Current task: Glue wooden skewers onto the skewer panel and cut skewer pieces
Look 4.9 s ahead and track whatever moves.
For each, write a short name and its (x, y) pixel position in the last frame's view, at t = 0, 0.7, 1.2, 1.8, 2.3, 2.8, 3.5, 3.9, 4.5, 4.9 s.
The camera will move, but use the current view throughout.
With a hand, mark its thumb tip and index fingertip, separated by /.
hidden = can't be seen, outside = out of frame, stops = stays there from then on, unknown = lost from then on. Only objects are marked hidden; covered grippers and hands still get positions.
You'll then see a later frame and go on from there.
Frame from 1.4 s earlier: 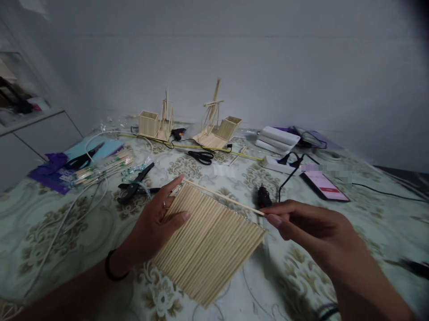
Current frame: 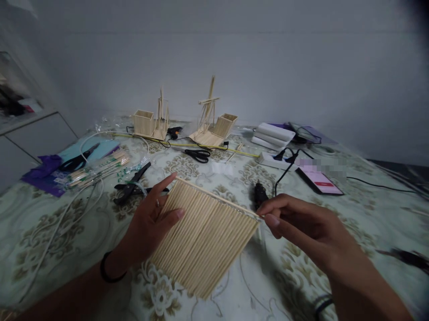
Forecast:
wooden skewer panel: (201, 235) (201, 234) (200, 234) (199, 239) (201, 242) stops
wooden skewer: (219, 197) (221, 198) (222, 198) (219, 201) (222, 206) (230, 199) (233, 202) (230, 200) stops
right hand: (263, 213)/(258, 218) (263, 214)/(256, 220) (261, 215)/(257, 218) (259, 217)/(258, 225) (270, 219)/(255, 221) (276, 210)/(267, 220) (267, 210)/(261, 218) (253, 218)/(252, 220) (254, 221)/(251, 219) (254, 222)/(252, 221)

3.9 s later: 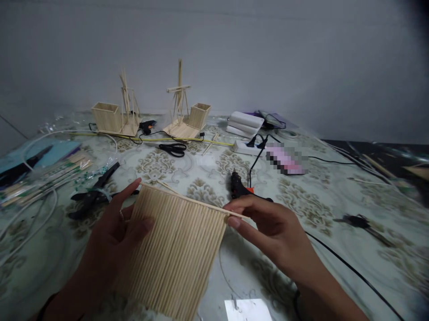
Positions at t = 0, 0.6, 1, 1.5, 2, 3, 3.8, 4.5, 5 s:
wooden skewer panel: (172, 251) (173, 251) (173, 250) (175, 251) (172, 251) (168, 247) (174, 251) (164, 281) (148, 302)
black hot glue gun: (239, 187) (239, 187) (239, 187) (239, 187) (239, 187) (239, 187) (239, 187) (240, 191) (247, 190)
wooden skewer: (194, 201) (195, 202) (196, 202) (195, 202) (193, 202) (187, 195) (193, 202) (201, 244) (201, 275)
left hand: (154, 212)/(134, 182) (155, 212)/(131, 182) (153, 217)/(135, 182) (152, 217)/(133, 182) (153, 215)/(133, 182) (151, 211)/(130, 178) (152, 215)/(135, 182) (156, 230)/(151, 225) (162, 240)/(173, 222)
right hand: (224, 215)/(223, 216) (225, 217)/(223, 215) (226, 218)/(224, 218) (227, 219)/(225, 217) (225, 220)/(221, 215) (259, 183)/(257, 197) (226, 217)/(223, 219) (250, 201)/(241, 190) (236, 205)/(236, 203)

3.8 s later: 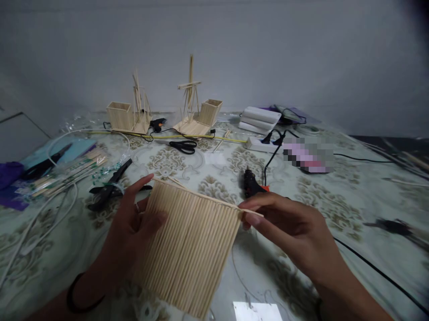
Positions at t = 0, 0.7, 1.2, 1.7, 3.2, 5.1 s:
wooden skewer panel: (187, 245) (177, 273) (161, 292) (164, 289) (164, 286) (164, 284)
black hot glue gun: (251, 185) (254, 189) (263, 188) (246, 225) (251, 231) (257, 239)
wooden skewer: (206, 197) (215, 240) (214, 271) (214, 272) (211, 266) (211, 266)
left hand: (165, 209)/(148, 176) (169, 224)/(163, 219) (174, 234)/(185, 218) (174, 232)/(187, 221) (174, 231)/(188, 217) (173, 228)/(186, 217)
right hand: (242, 213)/(238, 215) (265, 199)/(255, 188) (251, 202)/(250, 201) (227, 240)/(241, 240) (232, 249)/(240, 240) (241, 259)/(242, 243)

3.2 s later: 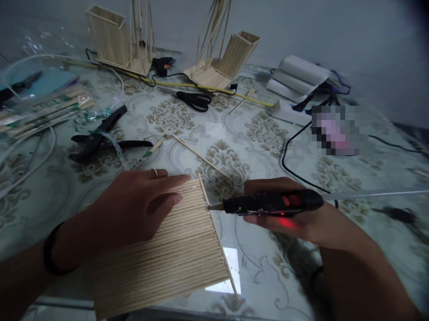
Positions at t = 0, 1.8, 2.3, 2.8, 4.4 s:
wooden skewer panel: (161, 248) (162, 246) (162, 246) (163, 246) (168, 259)
black hot glue gun: (271, 202) (275, 211) (275, 221) hidden (274, 190)
wooden skewer: (217, 233) (217, 233) (217, 234) (219, 235) (228, 257)
right hand: (244, 218)/(252, 210) (250, 229)/(252, 213) (260, 241)/(252, 215) unknown

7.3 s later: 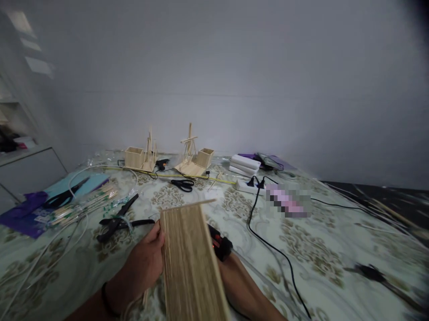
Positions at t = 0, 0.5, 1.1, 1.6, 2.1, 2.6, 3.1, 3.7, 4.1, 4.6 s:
wooden skewer panel: (191, 266) (192, 246) (192, 227) (166, 297) (156, 308) (158, 306) (158, 303) (158, 305) (159, 302) (160, 296)
black hot glue gun: (219, 243) (207, 245) (241, 226) (258, 229) (245, 252) (242, 252) (243, 256) (241, 252) (240, 256) (244, 263)
wooden skewer: (188, 206) (187, 196) (184, 184) (209, 280) (208, 297) (206, 295) (206, 291) (207, 293) (207, 289) (207, 282)
right hand: (202, 244)/(193, 250) (197, 255)/(186, 256) (217, 228)/(220, 231) (236, 234)/(247, 244) (227, 264)/(243, 268) (223, 263)/(240, 269) (224, 271)/(240, 271) (220, 261)/(240, 265) (219, 269)/(238, 269) (226, 277)/(239, 276)

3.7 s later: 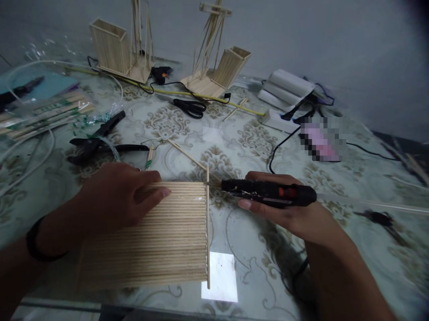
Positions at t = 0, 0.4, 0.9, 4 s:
wooden skewer panel: (149, 235) (149, 234) (151, 229) (151, 209)
black hot glue gun: (268, 193) (265, 197) (267, 205) (266, 212)
wooden skewer: (208, 226) (209, 225) (209, 218) (203, 195)
left hand: (162, 189)/(144, 198) (162, 188)/(143, 197) (161, 184)/(143, 195) (155, 168)/(141, 179)
right hand: (232, 200)/(257, 205) (231, 208)/(255, 210) (237, 217)/(253, 215) (243, 229)/(247, 216)

